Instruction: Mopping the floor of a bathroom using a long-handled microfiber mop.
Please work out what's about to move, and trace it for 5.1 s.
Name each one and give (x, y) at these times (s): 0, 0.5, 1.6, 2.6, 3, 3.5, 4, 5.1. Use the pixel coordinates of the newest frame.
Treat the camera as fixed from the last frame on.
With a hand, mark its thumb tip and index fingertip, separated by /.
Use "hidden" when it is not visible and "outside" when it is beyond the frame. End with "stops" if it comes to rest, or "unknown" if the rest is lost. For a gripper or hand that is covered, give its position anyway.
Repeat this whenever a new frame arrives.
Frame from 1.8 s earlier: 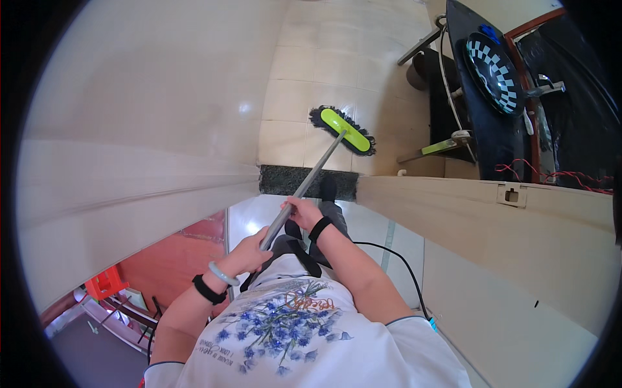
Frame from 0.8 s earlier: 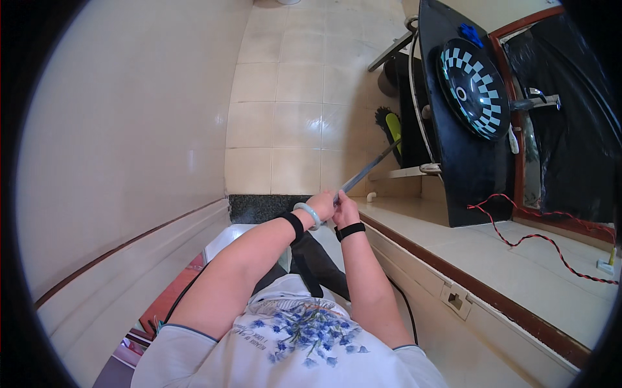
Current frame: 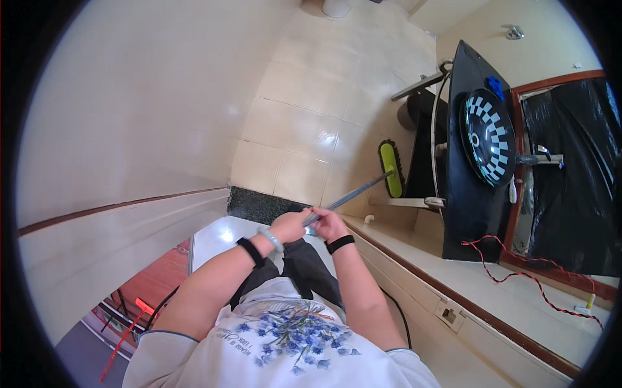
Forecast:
long-handled mop with green head: (390, 173) (289, 178) (338, 104) (346, 132) (381, 103) (360, 130) (345, 148) (379, 144)
left hand: (305, 228)/(308, 214) (225, 299)/(223, 276) (289, 208)/(289, 190) (269, 246)/(269, 221) (336, 173)/(335, 161) (273, 251)/(274, 223) (241, 264)/(244, 235) (285, 231)/(296, 207)
right hand: (316, 207)/(311, 207) (230, 267)/(227, 271) (288, 182)/(285, 182) (273, 219)/(269, 220) (337, 175)/(331, 175) (275, 215)/(273, 222) (253, 227)/(251, 229) (300, 205)/(292, 209)

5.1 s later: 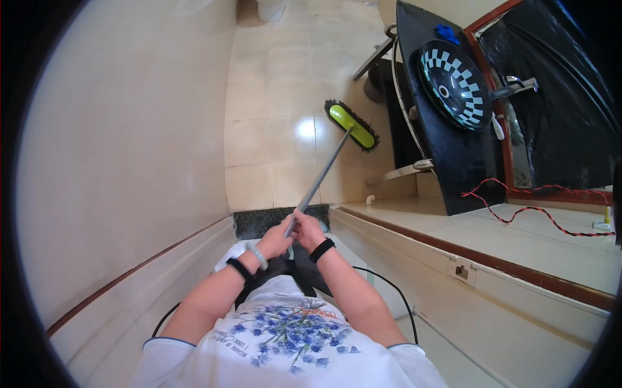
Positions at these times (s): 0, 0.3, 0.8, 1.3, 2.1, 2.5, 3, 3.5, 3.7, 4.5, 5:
long-handled mop with green head: (350, 129) (337, 151) (355, 128) (363, 109) (368, 96) (363, 108) (372, 92) (378, 83) (371, 92) (321, 140) (350, 123)
left hand: (292, 239)/(294, 213) (258, 265)/(261, 240) (314, 225)/(313, 201) (353, 195)/(349, 182) (340, 159)/(339, 157) (306, 209)/(305, 195) (330, 173)/(329, 163) (330, 152)/(327, 141) (309, 177)/(309, 165) (250, 287)/(243, 262) (285, 231)/(282, 208)
right hand: (297, 210)/(292, 216) (266, 234)/(265, 238) (320, 197)/(316, 203) (352, 188)/(348, 187) (345, 161)/(337, 160) (306, 195)/(301, 198) (329, 164)/(324, 166) (334, 147)/(327, 147) (314, 167)/(305, 171) (262, 249)/(261, 250) (295, 203)/(292, 203)

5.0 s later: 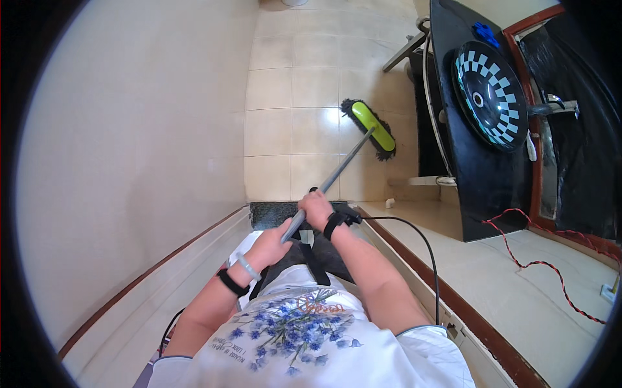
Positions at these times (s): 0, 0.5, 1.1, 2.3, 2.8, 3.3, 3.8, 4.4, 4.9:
long-handled mop with green head: (370, 131) (398, 133) (410, 157) (415, 173) (413, 167) (388, 150) (405, 145) (348, 168) (357, 157)
left hand: (290, 244)/(290, 220) (307, 226)/(314, 204) (306, 221)/(319, 199) (341, 202)/(349, 190) (324, 199)/(332, 184) (280, 231)/(283, 210) (327, 223)/(326, 206) (239, 288)/(237, 267) (267, 264)/(269, 243)
right hand: (306, 210)/(304, 211) (325, 202)/(321, 198) (326, 200)/(323, 197) (357, 192)/(358, 185) (342, 188)/(344, 177) (303, 208)/(296, 197) (344, 200)/(347, 188) (266, 247)/(268, 238) (295, 223)/(295, 218)

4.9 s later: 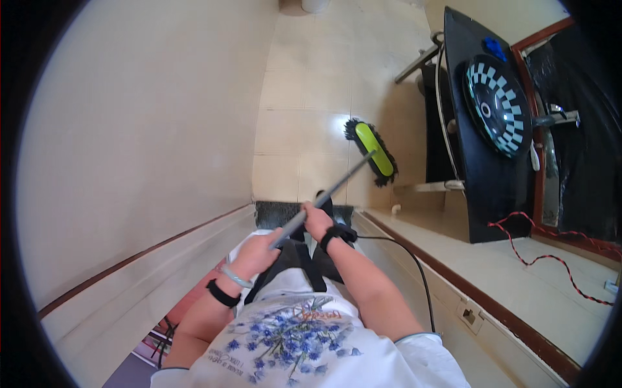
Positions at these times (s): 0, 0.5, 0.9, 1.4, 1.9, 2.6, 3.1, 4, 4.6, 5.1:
long-handled mop with green head: (372, 153) (355, 172) (312, 187) (320, 158) (358, 94) (342, 140) (297, 174) (300, 98) (291, 119) (259, 162)
left hand: (276, 251)/(280, 230) (245, 275)/(251, 254) (233, 328)/(228, 307) (263, 298)/(260, 279) (322, 190)/(320, 183) (272, 284)/(269, 261) (255, 346)/(246, 328) (287, 219)/(288, 213) (266, 268)/(258, 267) (261, 327)/(256, 328)
right hand: (305, 216)/(306, 211) (295, 227)/(296, 218) (271, 265)/(271, 257) (291, 232)/(287, 227) (320, 180)/(324, 175) (298, 216)/(298, 220) (266, 279)/(267, 284) (285, 199)/(282, 200) (265, 227)/(266, 230) (257, 287)/(258, 291)

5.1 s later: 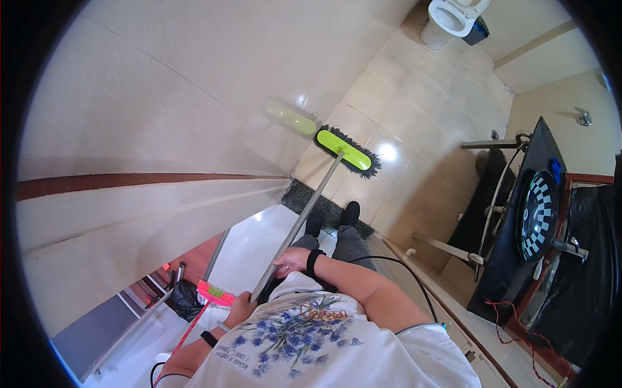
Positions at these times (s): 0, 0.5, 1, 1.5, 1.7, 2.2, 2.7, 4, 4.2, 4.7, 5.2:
long-handled mop with green head: (341, 153) (364, 120) (382, 101) (358, 134) (369, 118) (374, 117) (359, 128) (361, 132) (379, 110) (381, 109) (360, 133)
left hand: (259, 303)/(252, 301) (299, 241)/(291, 245) (306, 234)/(298, 233) (284, 269)/(277, 270) (304, 238)/(301, 242) (309, 222)/(306, 227) (305, 231)/(300, 238) (295, 246)/(292, 256) (324, 204)/(317, 216) (321, 210)/(316, 221) (283, 252)/(279, 256)
right hand: (273, 263)/(270, 266) (307, 205)/(304, 208) (308, 206)/(305, 208) (288, 238)/(286, 241) (306, 211)/(302, 213) (304, 206)/(301, 212) (300, 215)/(296, 218) (294, 232)/(290, 236) (325, 200)/(318, 206) (329, 204)/(320, 208) (288, 220)/(285, 224)

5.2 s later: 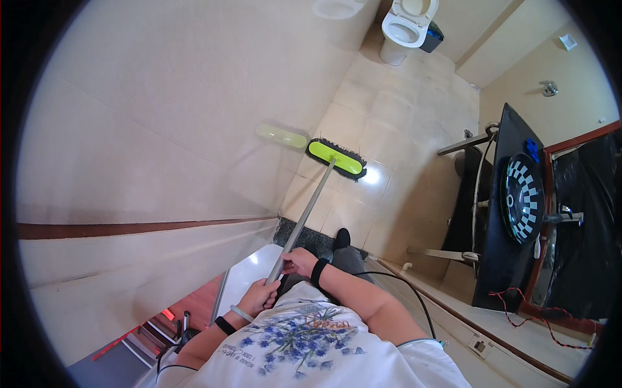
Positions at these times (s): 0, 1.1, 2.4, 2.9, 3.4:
long-handled mop with green head: (333, 162) (381, 68) (379, 81) (378, 115) (415, 99)
left hand: (279, 284)/(276, 288) (357, 132)/(354, 139) (352, 169)/(350, 173) (315, 225)/(312, 228) (372, 167)/(369, 167)
right hand: (281, 254)/(279, 258) (355, 158)/(347, 162) (353, 154)/(346, 161) (317, 190)/(313, 196) (367, 158)/(363, 159)

